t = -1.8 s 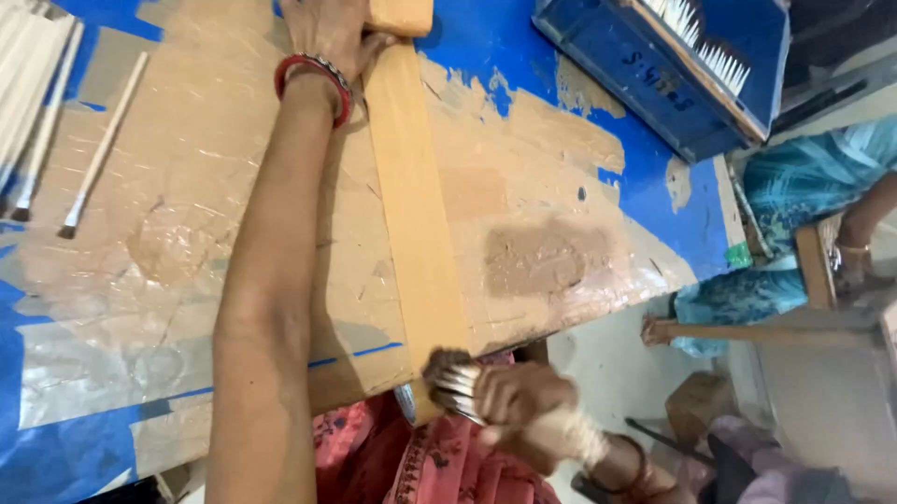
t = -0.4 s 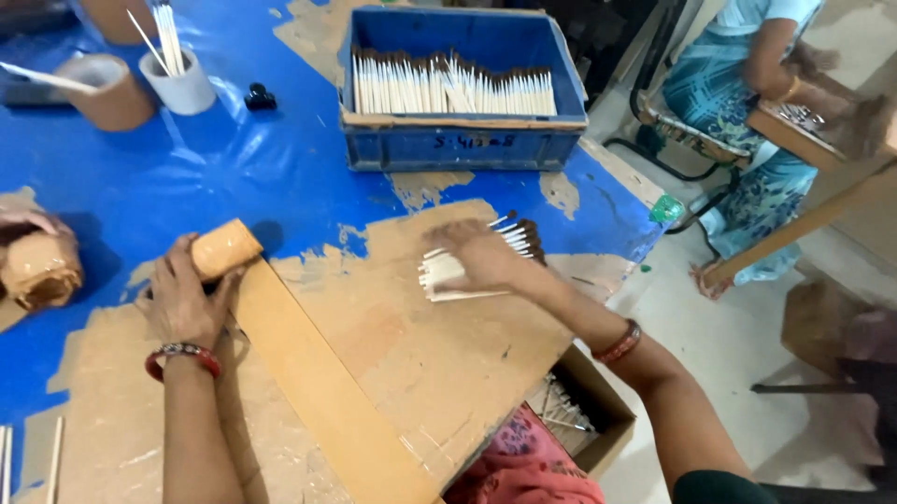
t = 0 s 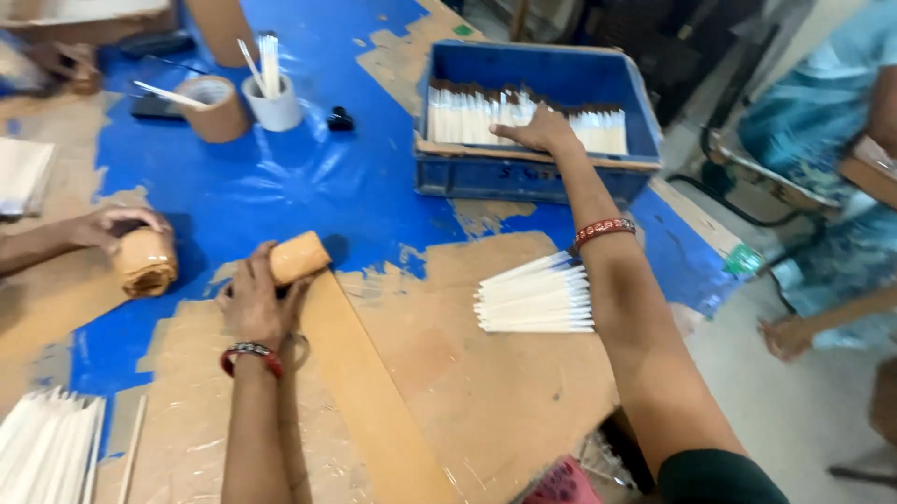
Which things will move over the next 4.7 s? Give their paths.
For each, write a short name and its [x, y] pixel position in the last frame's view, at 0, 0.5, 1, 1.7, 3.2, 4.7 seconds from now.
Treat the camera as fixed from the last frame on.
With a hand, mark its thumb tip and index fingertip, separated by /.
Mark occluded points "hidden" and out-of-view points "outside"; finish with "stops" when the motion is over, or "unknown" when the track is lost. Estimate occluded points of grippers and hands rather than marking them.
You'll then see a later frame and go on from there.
bundle of wooden paintbrushes: hidden [524, 94] [514, 84] [608, 76] [303, 257] [401, 433]
rolled wad of used brown tape: [297, 258] [298, 256] [297, 253] [299, 246] [294, 231] [298, 227]
left hand: [306, 278]/[266, 242] [311, 276]/[272, 242] [310, 274]/[270, 239] [307, 269]/[272, 232] [297, 257]/[266, 219] [313, 254]/[266, 218]
right hand: [491, 132]/[533, 105] [500, 135]/[550, 85] [509, 126]/[534, 106] [582, 64]/[591, 65] [306, 274]/[264, 222] [420, 484]/[451, 467]

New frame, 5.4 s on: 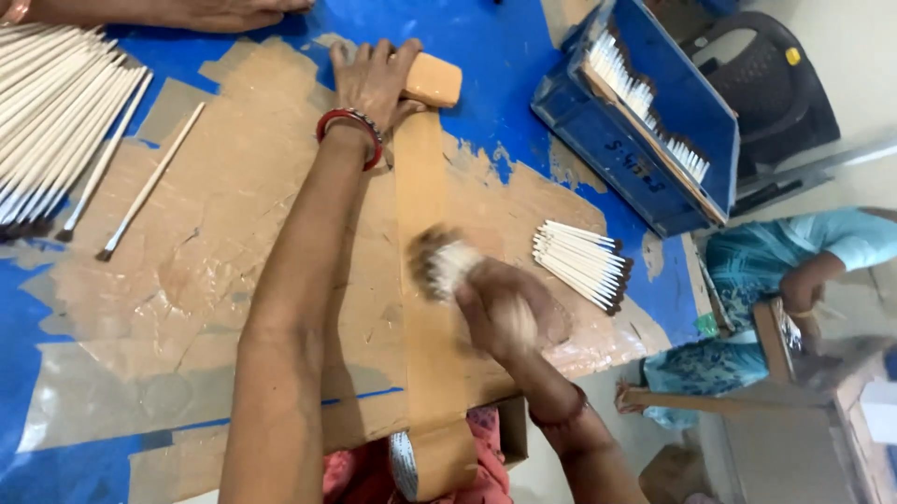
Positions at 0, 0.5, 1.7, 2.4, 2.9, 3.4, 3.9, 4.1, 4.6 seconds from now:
bundle of wooden paintbrushes: [474, 287] [436, 153] [560, 433] [485, 223] [436, 115] [475, 278] [527, 429] [492, 399] [442, 151]
right hand: [462, 289]/[478, 304] [420, 118]/[440, 125] [580, 472]/[609, 473] [469, 210]/[474, 219] [424, 82]/[441, 89] [465, 271]/[492, 270] [515, 467]/[547, 469] [483, 405]/[512, 410] [436, 113]/[458, 115]

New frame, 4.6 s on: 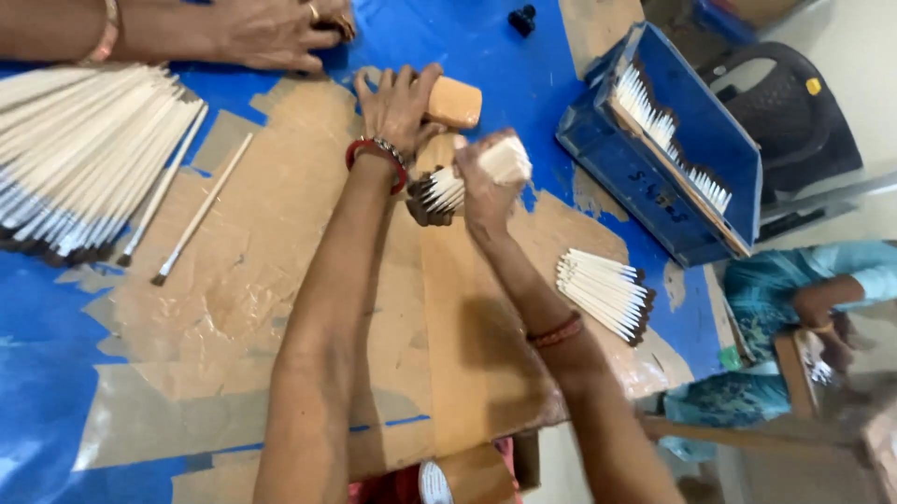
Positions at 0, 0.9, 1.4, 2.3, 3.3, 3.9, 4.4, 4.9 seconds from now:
bundle of wooden paintbrushes: [467, 179] [523, 316] [517, 421] [484, 149] [588, 447] [487, 249] [549, 200] [540, 198]
rolled wad of used brown tape: [451, 102] [445, 115] [453, 114] [453, 109] [449, 112] [453, 115] [449, 116] [422, 142]
left hand: [437, 129]/[433, 69] [434, 138]/[429, 82] [441, 141]/[437, 84] [435, 135]/[436, 82] [437, 136]/[445, 74] [441, 142]/[456, 90] [437, 143]/[459, 92] [450, 115]/[417, 120]
right hand: [462, 144]/[482, 145] [534, 298]/[547, 297] [519, 436]/[545, 442] [475, 109]/[489, 128] [581, 466]/[609, 468] [461, 246]/[485, 243] [494, 215]/[510, 166] [473, 218]/[493, 156]

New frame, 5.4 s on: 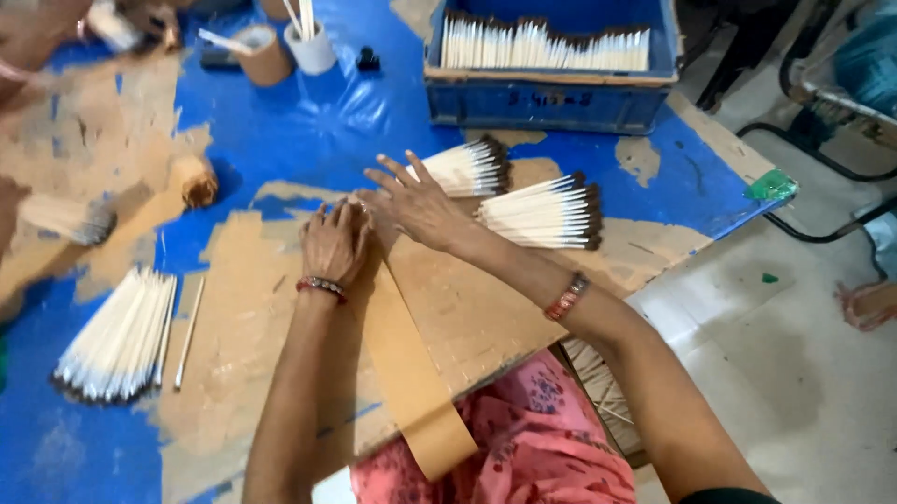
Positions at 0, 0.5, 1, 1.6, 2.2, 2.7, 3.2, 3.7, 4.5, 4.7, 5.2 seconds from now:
bundle of wooden paintbrushes: [540, 214] [540, 214] [540, 214] [540, 214] [540, 214] [540, 214] [540, 214] [540, 214] [540, 214] [552, 237] [590, 262]
rolled wad of used brown tape: [357, 221] [391, 291] [403, 328] [424, 372] [451, 423] [436, 400] [341, 204] [340, 175] [363, 173] stops
roll of brown packing tape: [440, 444] [440, 444] [440, 444] [463, 453] [481, 486] [469, 466] [475, 488] [479, 479] [484, 467] stops
left hand: [365, 225]/[349, 202] [392, 305]/[380, 282] [425, 336]/[408, 298] [445, 387]/[419, 333] [472, 456]/[464, 403] [444, 415]/[418, 366] [345, 222]/[322, 190] [356, 192]/[312, 162] [368, 196]/[340, 160] stops
right hand: [396, 228]/[361, 191] [491, 420]/[492, 409] [505, 445]/[501, 441] [489, 452]/[488, 436] outside/[475, 499] outside/[470, 472] outside/[477, 495] unknown

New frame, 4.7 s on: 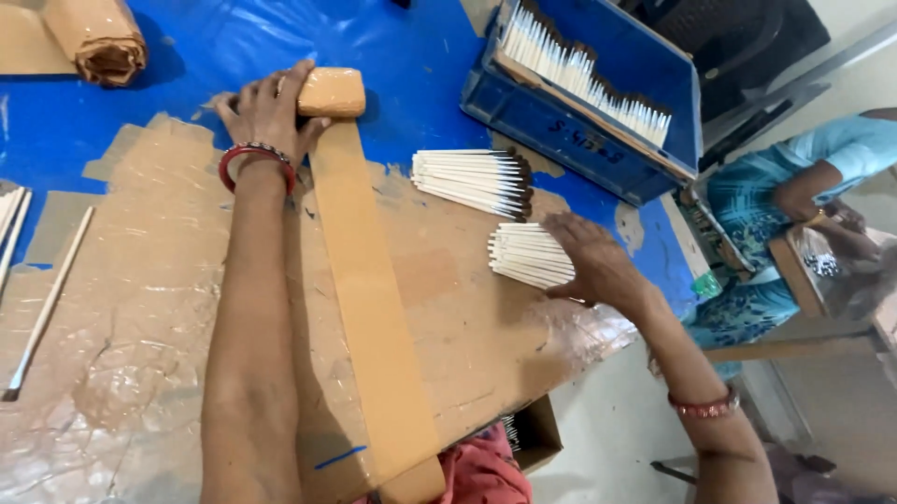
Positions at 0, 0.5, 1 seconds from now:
bundle of wooden paintbrushes: [540, 256] [554, 291] [572, 231]
right hand: [548, 288]/[546, 224] [547, 307]/[544, 280] [562, 237]/[556, 236]

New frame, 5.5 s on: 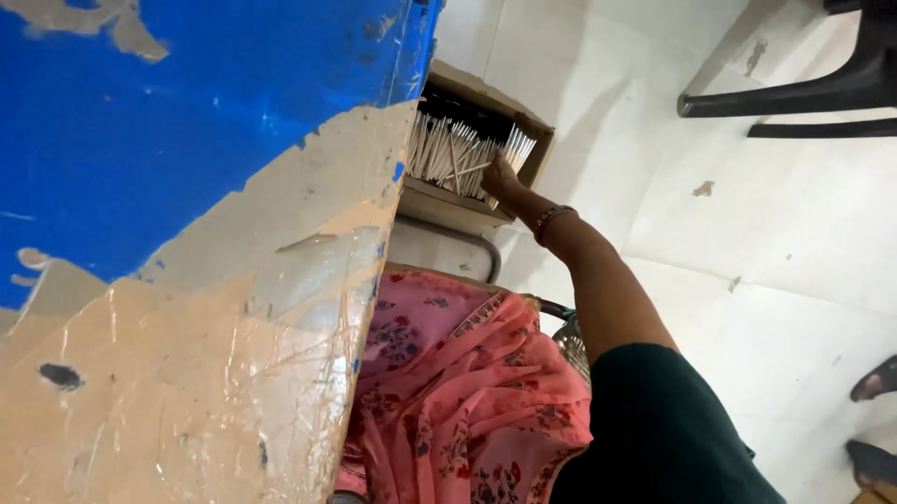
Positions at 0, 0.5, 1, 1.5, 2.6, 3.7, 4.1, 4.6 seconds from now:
bundle of wooden paintbrushes: hidden hidden [1, 52] outside outside outside outside [335, 417]
right hand: [504, 192]/[500, 185] [465, 202]/[470, 163] [587, 119]/[599, 90] [44, 270]/outside outside unknown

